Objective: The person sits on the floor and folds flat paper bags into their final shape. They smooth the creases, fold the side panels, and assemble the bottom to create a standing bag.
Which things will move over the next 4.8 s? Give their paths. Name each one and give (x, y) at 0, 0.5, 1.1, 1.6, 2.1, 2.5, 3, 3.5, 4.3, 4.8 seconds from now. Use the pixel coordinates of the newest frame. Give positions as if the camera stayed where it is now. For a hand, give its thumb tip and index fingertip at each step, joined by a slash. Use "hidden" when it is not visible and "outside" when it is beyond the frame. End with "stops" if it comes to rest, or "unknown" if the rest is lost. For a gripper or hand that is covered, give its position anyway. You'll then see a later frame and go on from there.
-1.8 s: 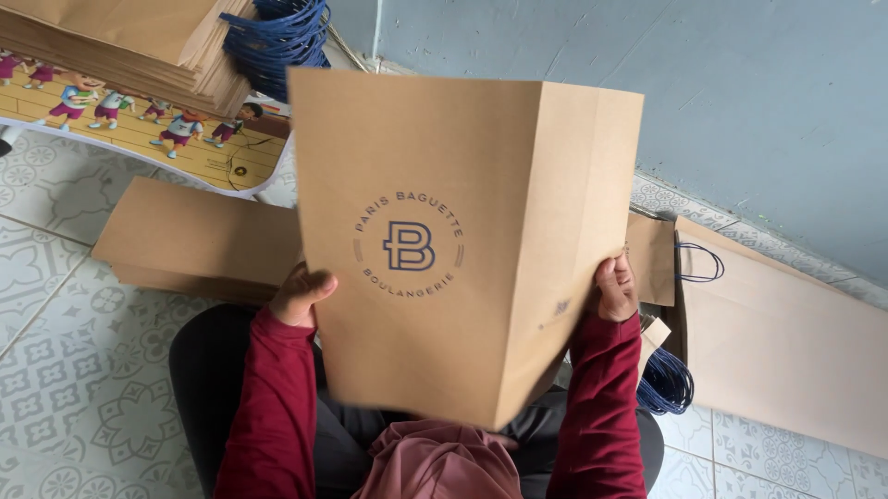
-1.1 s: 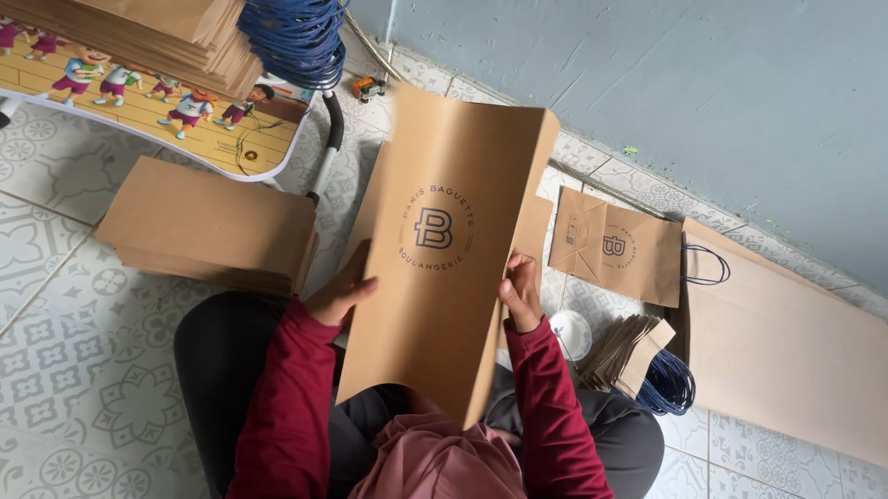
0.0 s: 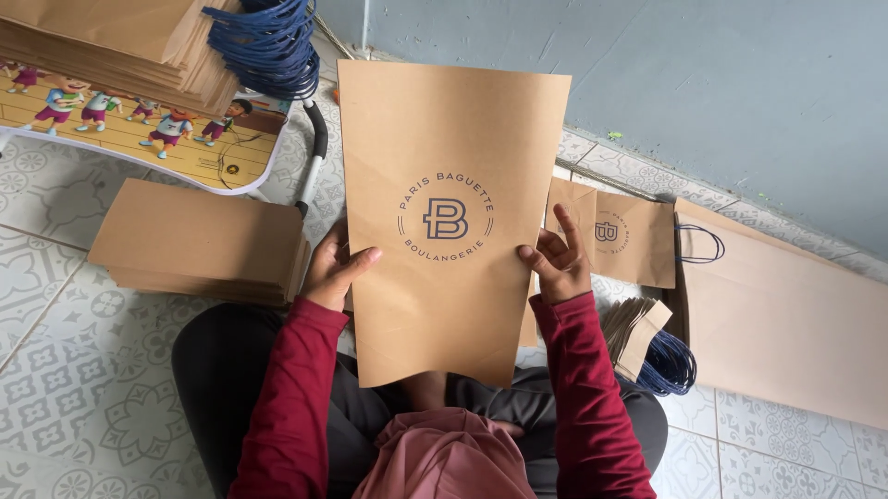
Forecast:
brown Paris Baguette paper bag without handles: (447, 226) (452, 221) (471, 213) (457, 231) stops
left hand: (383, 247)/(367, 209) (396, 244)/(389, 229) (449, 245)/(443, 246) (368, 237)/(356, 235) (353, 235)/(351, 230) (348, 239)/(347, 232) (348, 244)/(348, 237) (351, 238)/(347, 231) (349, 239)/(348, 235) (352, 239)/(353, 226)
right hand: (522, 251)/(560, 210) (533, 227)/(580, 183) (465, 269)/(440, 245) (456, 276)/(444, 253) (421, 262)/(411, 250) (423, 262)/(412, 253) (426, 264)/(415, 258) stops

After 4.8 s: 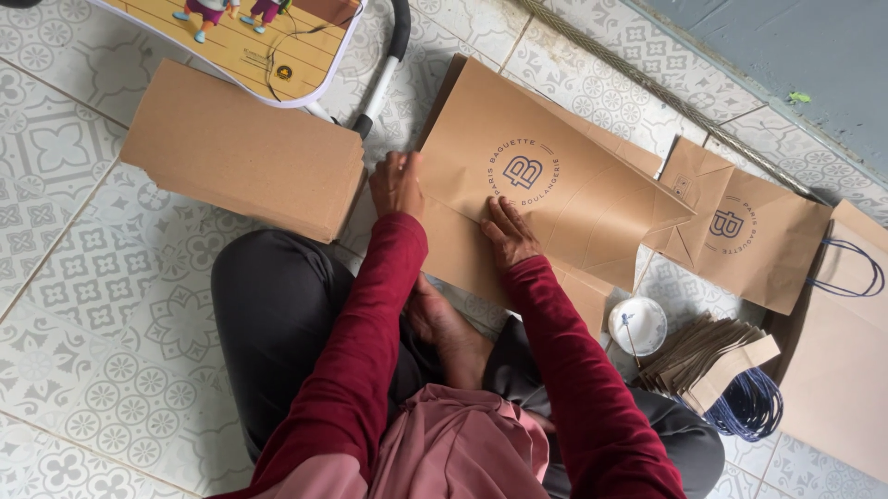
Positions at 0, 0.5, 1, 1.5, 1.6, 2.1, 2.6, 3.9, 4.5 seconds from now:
left hand: (415, 178)/(419, 165) (472, 213)/(491, 181) (472, 196)/(463, 161) (493, 204)/(481, 168) (496, 206)/(482, 168) (508, 219)/(483, 168) (505, 222)/(484, 170) (515, 236)/(484, 172) (509, 237)/(479, 175)
right hand: (496, 230)/(482, 221) (489, 232)/(476, 219) (492, 234)/(480, 221) (496, 229)/(486, 223) (503, 233)/(495, 225) (536, 254)/(536, 252) (541, 252)/(539, 254) (532, 253)/(534, 254) (525, 231)/(536, 218)

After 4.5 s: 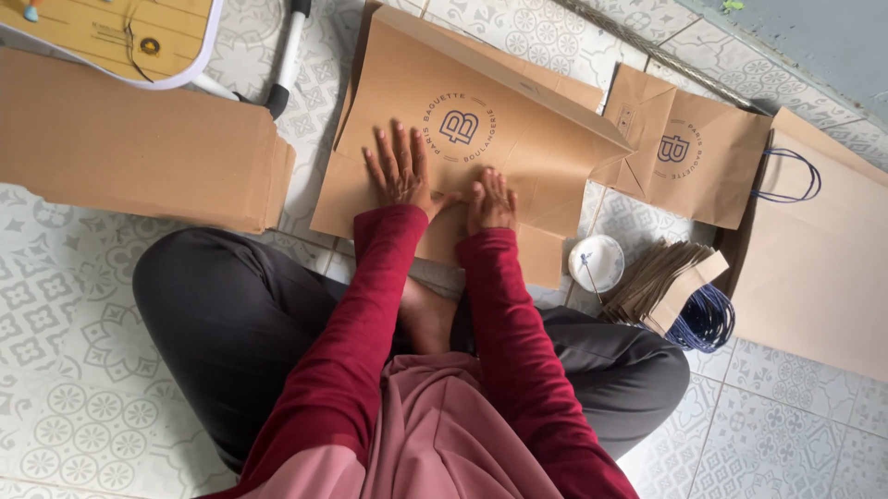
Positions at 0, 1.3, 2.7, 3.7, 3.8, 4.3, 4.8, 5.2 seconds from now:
brown Paris Baguette paper bag without handles: (469, 146) (466, 141) (472, 180) (472, 174) (470, 175) (460, 164) (458, 154) (463, 153)
left hand: (458, 195)/(416, 133) (453, 192)/(415, 126) (418, 207)/(397, 174) (451, 199)/(403, 146) (449, 196)/(404, 147) (453, 196)/(405, 141) stops
right hand: (475, 186)/(486, 170) (516, 207)/(545, 189) (467, 234)/(459, 214) (461, 235)/(456, 212) (459, 203)/(454, 176) (440, 86)/(440, 71) (415, 103)/(395, 81) (382, 119)/(362, 84)

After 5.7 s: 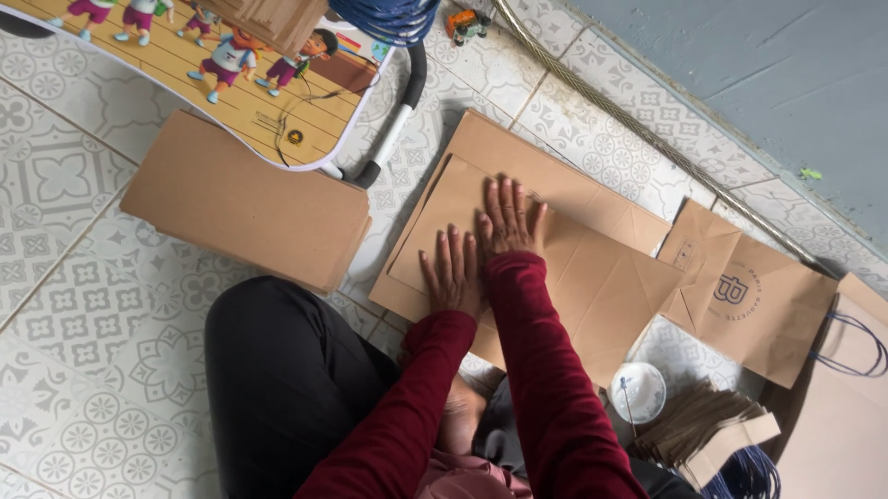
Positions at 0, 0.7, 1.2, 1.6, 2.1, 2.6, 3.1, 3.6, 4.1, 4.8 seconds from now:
brown Paris Baguette paper bag without handles: (527, 266) (518, 264) (512, 266) (521, 273) (516, 264) (516, 268) (511, 263) (507, 269) (690, 349) (670, 374)
left hand: (485, 293)/(470, 236) (501, 296)/(469, 236) (498, 298)/(468, 240) (480, 292)/(474, 253) (500, 299)/(464, 239) (498, 305)/(474, 246) (510, 340)/(518, 303) (516, 350)/(519, 314) outside/(800, 469) (627, 430)/(651, 374)
right hand: (480, 215)/(488, 182) (595, 254)/(627, 244) (496, 211)/(513, 181) (441, 185)/(454, 152) (595, 257)/(627, 248) (552, 308)/(579, 290) (534, 347)/(537, 331) (571, 326)/(569, 325) (632, 427)/(656, 442) (686, 406)/(792, 332)

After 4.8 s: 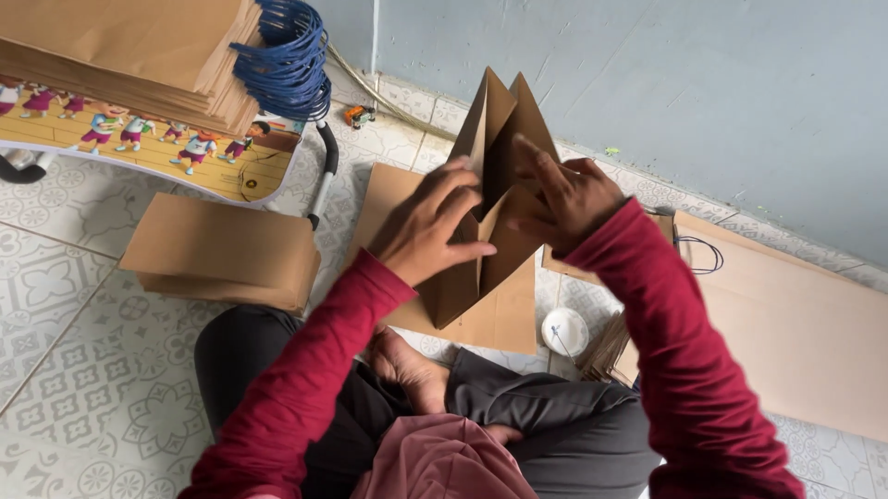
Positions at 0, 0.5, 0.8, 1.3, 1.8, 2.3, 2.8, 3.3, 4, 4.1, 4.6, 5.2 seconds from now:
brown Paris Baguette paper bag without handles: (493, 201) (483, 213) (500, 216) (500, 218) (510, 214) (513, 205) (506, 205) (493, 210) (494, 197) (495, 195) (497, 196) (508, 200)
left hand: (493, 251)/(481, 200) (452, 257)/(445, 226) (450, 248)/(441, 209) (460, 243)/(459, 224) (465, 267)/(485, 245) (465, 239)/(472, 234) (475, 240)/(459, 240) (458, 237)/(441, 238) (506, 271)/(500, 274) (507, 271)/(502, 273) (515, 269)/(517, 257) (519, 263)/(526, 246)
right hand: (513, 221)/(521, 150) (534, 265)/(541, 253) (553, 258)/(588, 248) (536, 249)/(532, 224) (514, 290)/(506, 242) (515, 268)/(506, 241) (516, 263)/(511, 251) (515, 268)/(517, 260) (530, 258)/(528, 240) (530, 258)/(530, 240) (519, 266)/(524, 252) (540, 251)/(539, 235)

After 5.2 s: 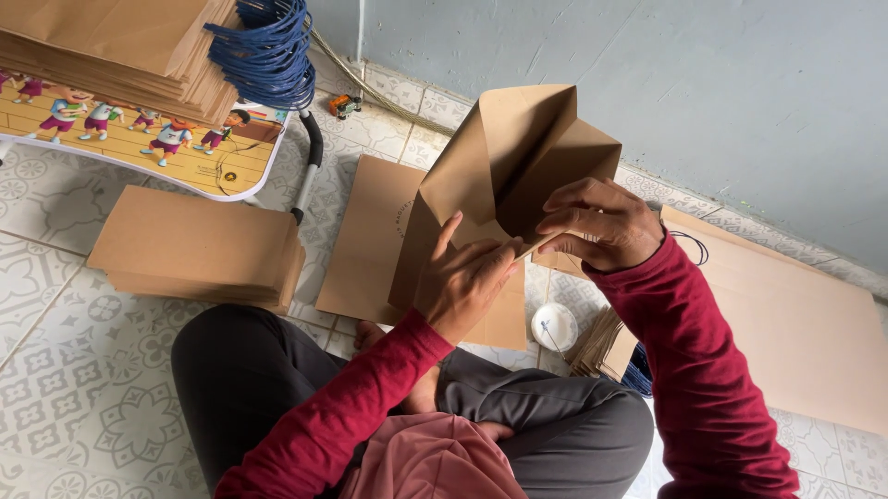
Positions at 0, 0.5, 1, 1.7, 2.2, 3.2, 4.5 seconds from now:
brown Paris Baguette paper bag without handles: (502, 194) (506, 195) (508, 217) (530, 268) (548, 267) (500, 213) (512, 225)
left hand: (513, 260)/(520, 242) (515, 260)/(523, 248) (449, 176)/(426, 145) (505, 217)/(522, 214) (505, 211)/(509, 206) (510, 318)/(484, 242) (467, 195)/(511, 202)
right hand: (535, 247)/(535, 230) (531, 256)/(526, 252) (578, 239)/(559, 247) (565, 195)/(570, 181) (582, 186)/(588, 189) (578, 153)/(577, 160) (578, 243)/(565, 220)

